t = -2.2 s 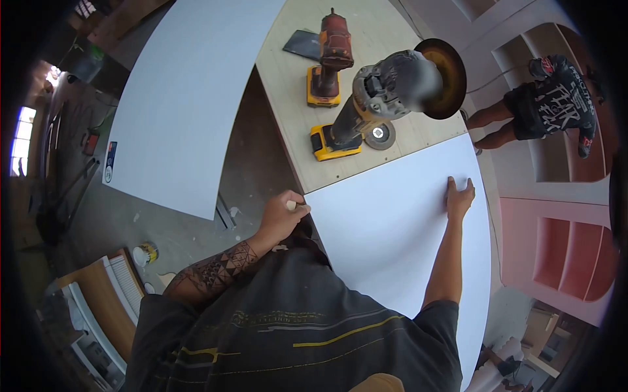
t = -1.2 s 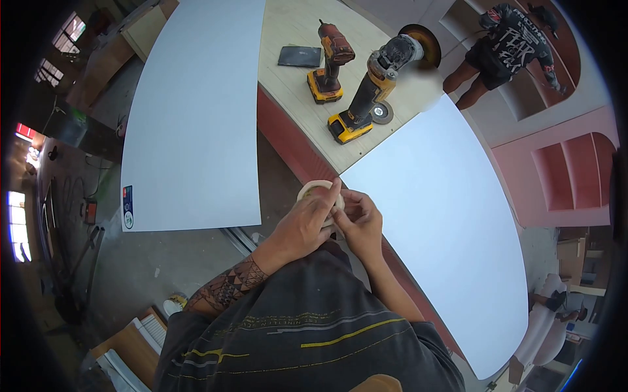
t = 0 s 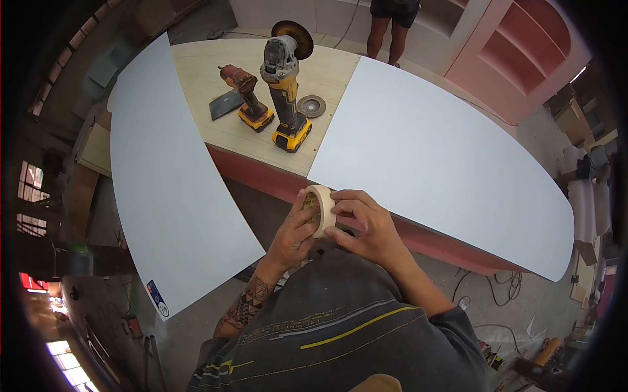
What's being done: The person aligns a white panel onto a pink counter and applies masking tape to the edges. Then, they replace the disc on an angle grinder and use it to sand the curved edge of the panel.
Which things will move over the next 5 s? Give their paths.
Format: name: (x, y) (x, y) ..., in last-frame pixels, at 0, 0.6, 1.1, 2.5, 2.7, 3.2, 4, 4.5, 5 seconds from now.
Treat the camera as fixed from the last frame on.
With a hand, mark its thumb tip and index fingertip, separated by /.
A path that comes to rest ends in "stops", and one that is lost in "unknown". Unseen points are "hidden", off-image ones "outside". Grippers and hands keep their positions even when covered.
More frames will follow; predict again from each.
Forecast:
roll of masking tape: (319, 211) (339, 216) (325, 214) (341, 216) (331, 216) (335, 214) (332, 209) (321, 200) (315, 203)
left hand: (322, 234)/(325, 223) (335, 245)/(332, 216) (324, 233)/(323, 219) (332, 235)/(329, 213) (329, 232)/(325, 214) (325, 234)/(320, 214) (329, 233)/(326, 217) (329, 226)/(325, 213) (323, 224)/(320, 215)
right hand: (332, 231)/(336, 209) (350, 198)/(340, 201) (353, 194)/(334, 200) (363, 197)/(332, 208) (354, 202)/(341, 199) (357, 197)/(324, 211) (325, 233)/(350, 198) (334, 224)/(342, 209) (324, 227)/(331, 217)

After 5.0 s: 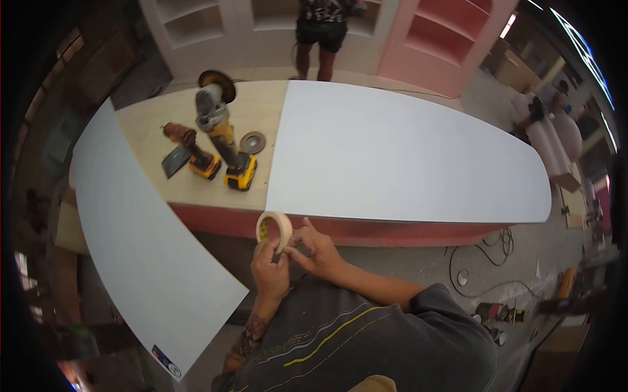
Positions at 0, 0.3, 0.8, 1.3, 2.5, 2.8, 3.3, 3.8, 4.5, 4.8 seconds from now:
roll of masking tape: (274, 231) (275, 231) (296, 237) (305, 237) (282, 217) (286, 218) (290, 214) (290, 219) (285, 223) (291, 228)
left hand: (288, 249)/(282, 242) (286, 247)/(280, 241) (305, 253)/(298, 245) (317, 247)/(308, 244) (303, 237)/(294, 231) (306, 236)/(298, 230) (308, 231)/(302, 225) (306, 237)/(299, 227) (304, 236)/(297, 232) (306, 239)/(299, 235)
right hand: (289, 252)/(292, 241) (289, 246)/(289, 225) (313, 239)/(315, 238) (322, 238)/(326, 233) (303, 231)/(301, 221) (305, 228)/(303, 221) (309, 223)/(310, 216) (311, 220)/(315, 217) (305, 230)/(305, 221) (306, 233)/(307, 226)

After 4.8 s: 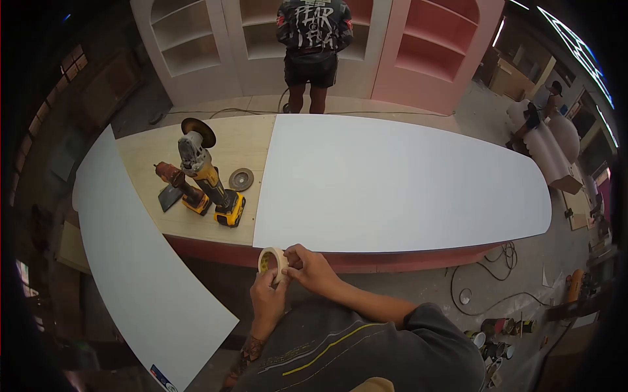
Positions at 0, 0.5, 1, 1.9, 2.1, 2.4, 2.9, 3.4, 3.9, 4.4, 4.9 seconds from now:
roll of masking tape: (273, 265) (278, 268) (285, 271) (259, 276) (260, 281) (257, 274) (258, 260) (262, 261) (265, 259) (264, 265) (270, 258)
left hand: (287, 276)/(281, 272) (294, 283)/(287, 276) (295, 288)/(288, 277) (261, 282)/(263, 281) (262, 278)/(265, 284) (259, 267)/(261, 277) (260, 254)/(263, 269) (263, 253)/(265, 266) (265, 253)/(266, 261) (265, 263)/(266, 264) (268, 252)/(270, 252)
right hand: (287, 270)/(288, 263) (294, 265)/(297, 263) (297, 256)/(301, 254) (266, 249)/(269, 247) (265, 254)/(269, 252) (265, 240)/(269, 239) (262, 225)/(264, 223) (264, 226)/(263, 221) (264, 253)/(261, 230) stops

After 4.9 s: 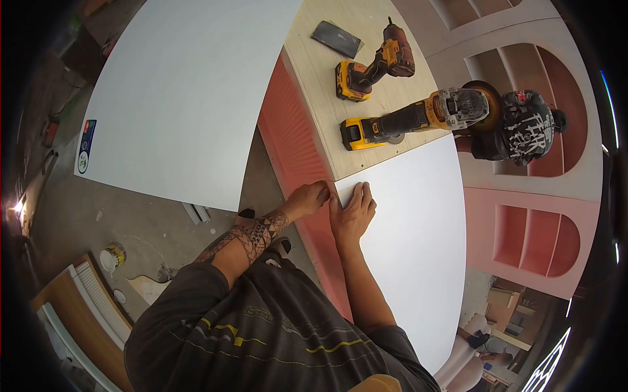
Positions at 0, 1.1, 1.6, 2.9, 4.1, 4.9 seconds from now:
roll of masking tape: (320, 196) (308, 232) (328, 218) (329, 209) (319, 364) outside
left hand: (328, 193)/(326, 192) (314, 209)/(319, 202) (330, 195)/(326, 204) (330, 189)/(330, 195) (334, 361)/(327, 360) outside
right hand: (334, 196)/(362, 183) (342, 197)/(362, 184) (353, 195)/(359, 186) (346, 187)/(373, 189) (308, 367)/(313, 365) outside

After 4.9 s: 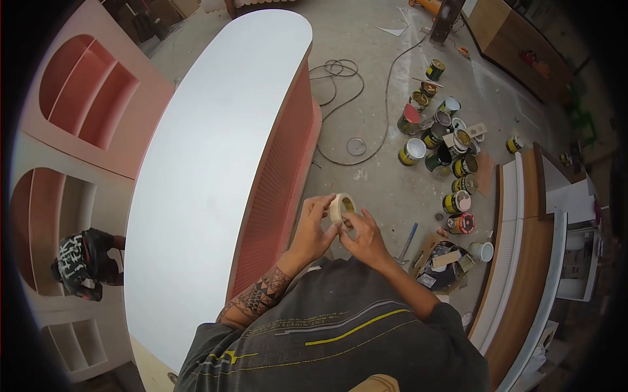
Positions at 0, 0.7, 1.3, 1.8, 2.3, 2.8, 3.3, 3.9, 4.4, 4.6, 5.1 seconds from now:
roll of masking tape: (342, 210) (398, 166) (413, 110) (394, 55) (390, 29) (373, 3) outside outside outside outside (201, 20)
left hand: (338, 220)/(334, 196) (388, 166)/(386, 158) (402, 111)/(399, 109) (388, 56)/(385, 56) (386, 27)/(382, 27) (375, 1)/(370, 1) outside outside outside outside (203, 15)/(198, 24)
right hand: (342, 232)/(343, 215) (391, 179)/(392, 167) (414, 117)/(413, 113) (394, 59)/(392, 56) (387, 26)/(387, 27) (376, 4)/(375, 5) outside outside outside outside (199, 20)/(199, 21)

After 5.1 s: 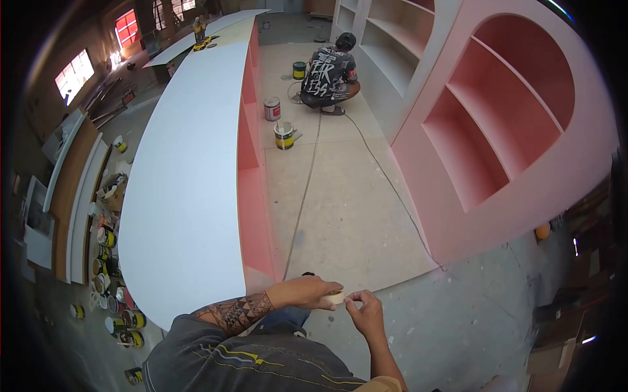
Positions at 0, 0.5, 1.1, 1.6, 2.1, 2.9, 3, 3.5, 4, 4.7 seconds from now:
roll of masking tape: (334, 296) (351, 206) (370, 130) (328, 99) (312, 74) (279, 44) (274, 45) (260, 51) (256, 54) (251, 56)
left hand: (333, 308)/(337, 287) (354, 207)/(352, 207) (368, 126)/(364, 127) (319, 95)/(316, 96) (299, 66)/(297, 69) (260, 37)/(259, 42) (255, 39)/(254, 43) (244, 49)/(242, 53) (242, 51)/(240, 53) (248, 49)/(246, 49)
right hand: (347, 301)/(351, 300) (357, 207)/(359, 205) (374, 138)/(374, 138) (330, 100)/(331, 103) (308, 71)/(313, 76) (277, 43)/(278, 45) (272, 44)/(274, 46) (258, 50)/(259, 52) (253, 53)/(255, 55) (249, 54)/(251, 57)

